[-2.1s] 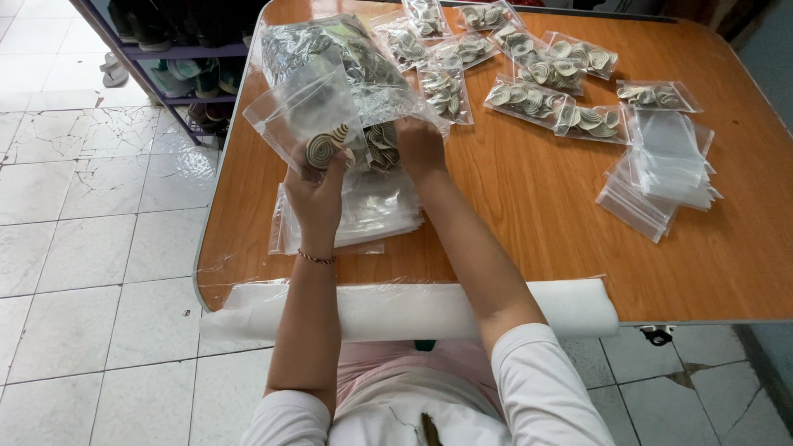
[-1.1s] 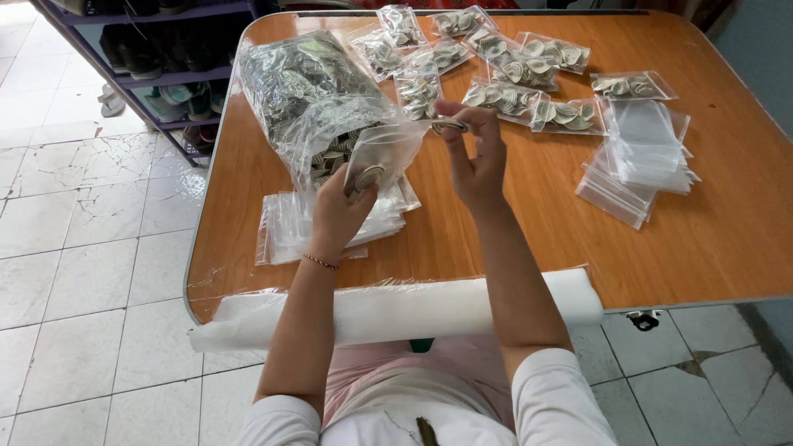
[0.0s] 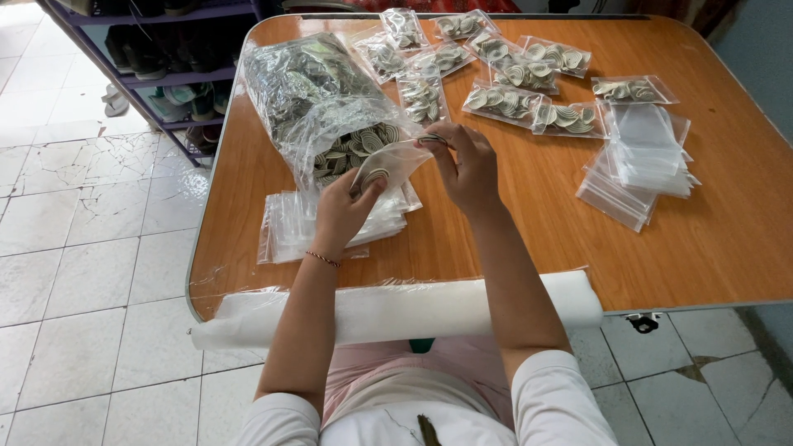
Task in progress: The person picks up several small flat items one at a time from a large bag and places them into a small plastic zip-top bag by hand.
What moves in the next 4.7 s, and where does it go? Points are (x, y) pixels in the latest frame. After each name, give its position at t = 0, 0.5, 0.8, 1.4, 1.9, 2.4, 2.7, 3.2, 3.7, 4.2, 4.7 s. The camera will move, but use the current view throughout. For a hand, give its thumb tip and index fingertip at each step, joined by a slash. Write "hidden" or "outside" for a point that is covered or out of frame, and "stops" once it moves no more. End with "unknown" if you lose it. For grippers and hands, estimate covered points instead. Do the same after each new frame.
small clear zip-top bag: (388, 167) (388, 167) (389, 161) (392, 171) (396, 177) (367, 160) (373, 167) (391, 175) (394, 181) (406, 186) (418, 189)
spiral-striped chip: (432, 141) (411, 150) (403, 147) (394, 165) (391, 184) hidden hidden hidden hidden hidden hidden
left hand: (384, 181)/(376, 180) (386, 183)/(376, 183) (386, 180)/(377, 180) (393, 191)/(384, 185) (398, 209)/(393, 180) (385, 185)/(385, 170) (389, 189)/(391, 176) (400, 197)/(402, 192) (397, 197)/(400, 187) (411, 220)/(414, 196) (413, 223)/(419, 201)
right hand: (424, 140)/(427, 133) (416, 149)/(411, 144) (418, 148)/(423, 141) (415, 156)/(421, 152) (425, 160)/(424, 166) (488, 133)/(480, 130) (499, 132)/(490, 128) (432, 157)/(429, 157) (427, 163)/(425, 161) stops

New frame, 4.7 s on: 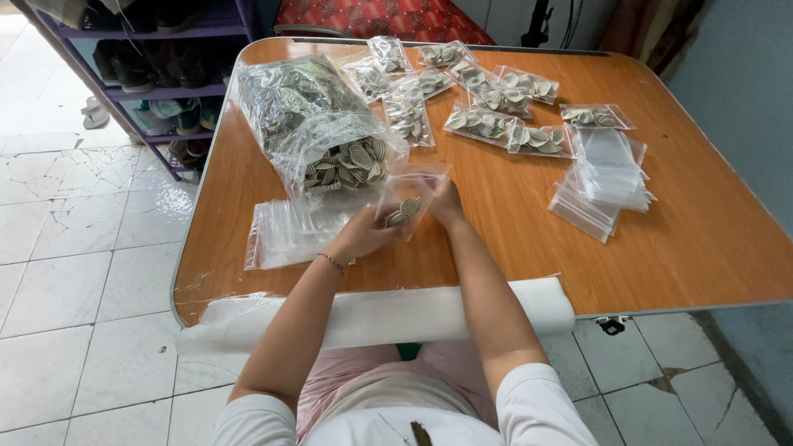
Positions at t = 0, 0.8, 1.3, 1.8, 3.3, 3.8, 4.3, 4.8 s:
small clear zip-top bag: (408, 204) (417, 230) (340, 236) (338, 255) (405, 255) (405, 255) (405, 255) (376, 243)
large plastic bag of spiral chips: (312, 125) (312, 125) (312, 125) (312, 125) (312, 121) (329, 117) stops
stack of empty zip-top bags: (311, 230) (311, 230) (311, 230) (333, 221) (499, 189) stops
left hand: (404, 235)/(409, 215) (404, 259)/(394, 236) (324, 259)/(318, 249) (322, 275)/(322, 266) (278, 123)/(250, 122) (295, 113)/(271, 109) (264, 119)/(225, 116) (334, 148)/(281, 106)
right hand: (413, 179)/(412, 182) (441, 166)/(422, 185) (396, 202)/(405, 194) (372, 220)/(392, 210) (386, 180)/(380, 162) (402, 157)/(401, 150) (392, 218)/(400, 200) (359, 254)/(357, 220)

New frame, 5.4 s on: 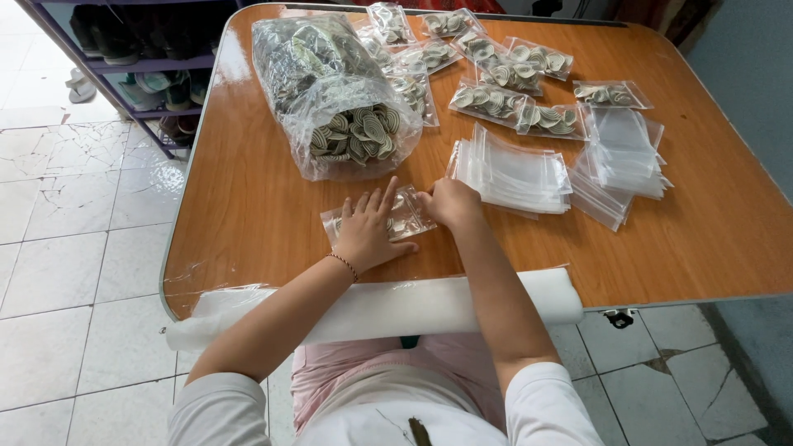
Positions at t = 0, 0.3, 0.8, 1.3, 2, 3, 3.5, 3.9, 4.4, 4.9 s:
small clear zip-top bag: (379, 219) (375, 217) (373, 210) (373, 209) (352, 220) (356, 234) (357, 235) (360, 232) (363, 206) (361, 207)
spiral-striped chip: hidden hidden hidden hidden hidden hidden hidden (392, 153) (407, 168) (388, 197)
left hand: (418, 253)/(397, 178) (413, 242)/(383, 170) (410, 230)/(381, 172) (410, 225)/(382, 167) (404, 222)/(386, 174) (409, 238)/(389, 203) (413, 241)/(387, 205) (411, 235)/(391, 201) (413, 219)/(365, 166) (415, 219)/(372, 164)
right hand: (417, 194)/(424, 201) (411, 197)/(412, 189) (410, 181)/(405, 181) (418, 169)/(405, 175) (384, 188)/(375, 196) (359, 148)/(346, 140) (349, 135)/(341, 130) (406, 151)/(401, 139) (421, 160)/(427, 146) (390, 195)/(390, 183)

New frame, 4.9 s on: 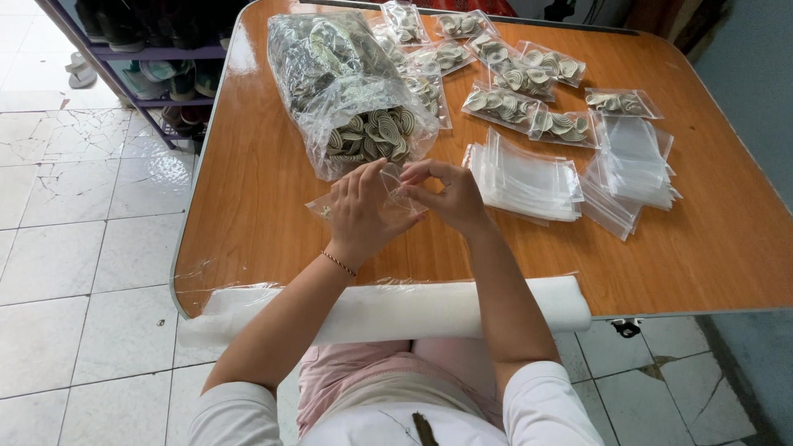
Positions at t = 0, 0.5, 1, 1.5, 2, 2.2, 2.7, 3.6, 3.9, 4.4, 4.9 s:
small clear zip-top bag: (369, 203) (390, 209) (389, 206) (394, 210) (398, 209) (397, 213) (394, 213) (393, 216) (393, 220) (372, 185) (388, 168)
spiral-striped chip: (398, 195) (412, 195) (417, 202) (404, 208) (394, 203) (387, 200) (391, 192) (390, 193) hidden hidden hidden
left hand: (424, 217)/(383, 160) (384, 221)/(380, 189) (368, 216)/(362, 205) (376, 224)/(365, 209) (390, 228)/(388, 202) (395, 221)/(389, 212) (397, 204)/(395, 204) (400, 204)/(400, 210) (409, 204)/(414, 201) (351, 166)/(370, 147) (392, 185)/(395, 167)
right hand: (401, 192)/(401, 180) (415, 185)/(417, 175) (428, 196)/(427, 194) (418, 199)/(417, 198) (424, 170)/(411, 204) (420, 176)/(408, 208) (409, 182)/(398, 183) (408, 189)/(401, 187) (408, 189)/(401, 190) (393, 187)/(386, 147) (418, 168)/(402, 141)

